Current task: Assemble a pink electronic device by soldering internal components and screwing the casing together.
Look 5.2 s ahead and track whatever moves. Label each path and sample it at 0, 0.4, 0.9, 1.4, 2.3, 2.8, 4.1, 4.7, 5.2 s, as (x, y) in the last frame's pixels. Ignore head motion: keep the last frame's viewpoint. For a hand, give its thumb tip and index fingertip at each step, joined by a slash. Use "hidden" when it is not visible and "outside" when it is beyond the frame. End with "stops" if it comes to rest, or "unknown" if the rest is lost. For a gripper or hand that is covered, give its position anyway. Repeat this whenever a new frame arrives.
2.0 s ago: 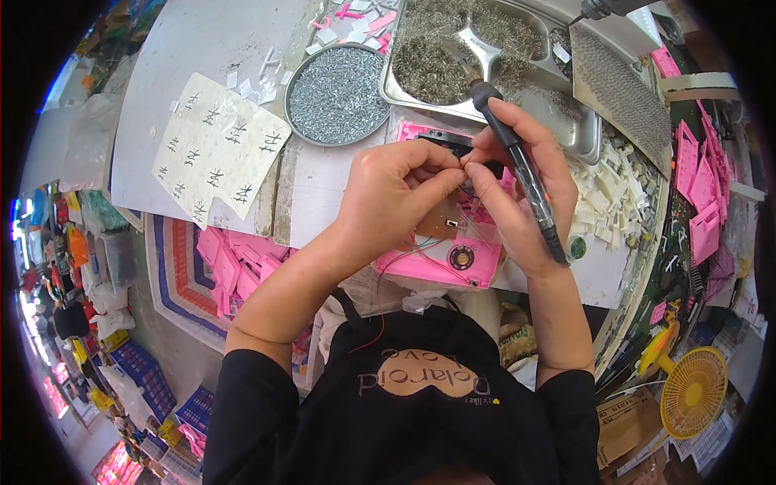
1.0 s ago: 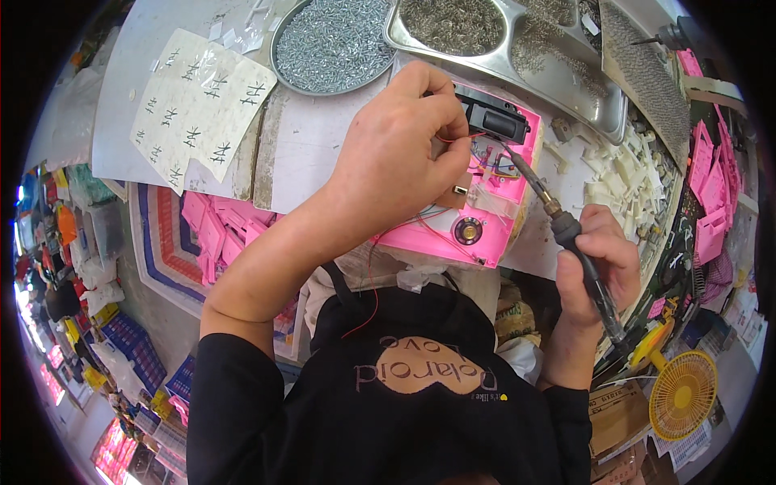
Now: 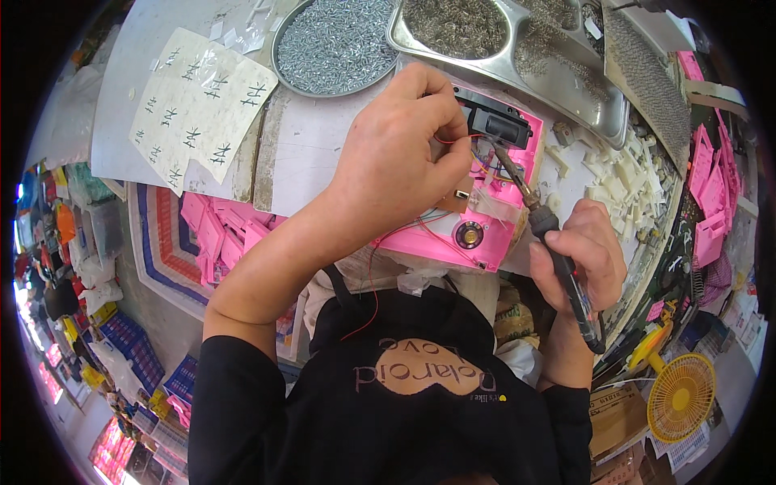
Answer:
black-handled soldering iron: (552, 238) (555, 237) (548, 228) (549, 225) (563, 241) (550, 229) (549, 226) (556, 231) (567, 244)
right hand: (530, 239)/(553, 232) (537, 238)/(559, 232) (530, 229)/(551, 220) (531, 224)/(552, 218) (543, 245)/(569, 233) (530, 232)/(555, 222) (529, 227)/(553, 219) (535, 235)/(561, 222) (547, 245)/(576, 236)

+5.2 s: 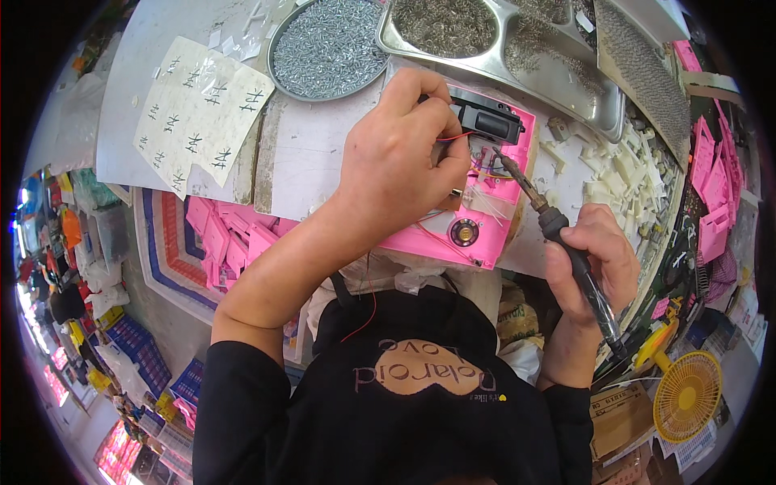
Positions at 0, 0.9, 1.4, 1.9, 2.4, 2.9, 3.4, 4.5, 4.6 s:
black-handled soldering iron: (563, 239) (571, 240) (596, 257) (600, 260) (599, 269) (538, 170) (623, 267) (546, 278) (547, 278)
thin speaker wire: (435, 235) (435, 235) (456, 223) (476, 210) (494, 199) (495, 188) (478, 208) (465, 217) (465, 217)
left hand: (455, 140)/(447, 133) (453, 139)/(450, 132) (480, 174)/(486, 157) (477, 171)/(487, 160) (472, 205)/(491, 193) (472, 186)/(471, 181) (467, 203)/(468, 194) (452, 213)/(462, 201) (452, 213)/(462, 201)
right hand: (543, 241)/(571, 231) (553, 245)/(584, 234) (580, 258)/(606, 250) (584, 263)/(608, 255) (581, 277)/(609, 262) (500, 194)/(528, 157) (599, 291)/(623, 260) (537, 284)/(541, 260) (537, 284)/(541, 260)

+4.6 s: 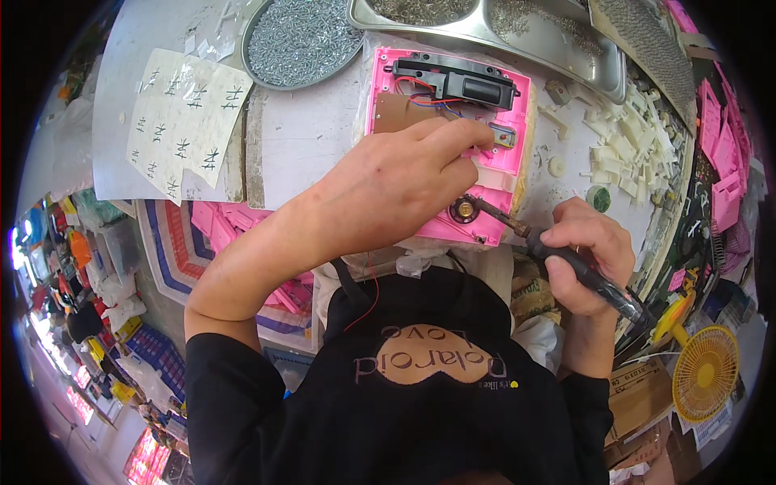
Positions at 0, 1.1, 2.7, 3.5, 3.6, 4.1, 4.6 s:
black-handled soldering iron: (558, 253) (557, 251) (559, 258) (560, 257) (559, 255) (592, 274) (706, 341)
left hand: (450, 189)/(459, 176) (451, 192)/(459, 178) (450, 195)/(460, 186) (449, 195)/(459, 186) (449, 194)/(459, 186) (445, 192)/(457, 185) (432, 192)/(449, 180)
right hand: (547, 260)/(549, 234) (547, 258)/(549, 232) (548, 262)/(551, 240) (549, 259)/(553, 235) (551, 257)/(555, 232) (586, 280)/(596, 249) (716, 336)/(716, 334)

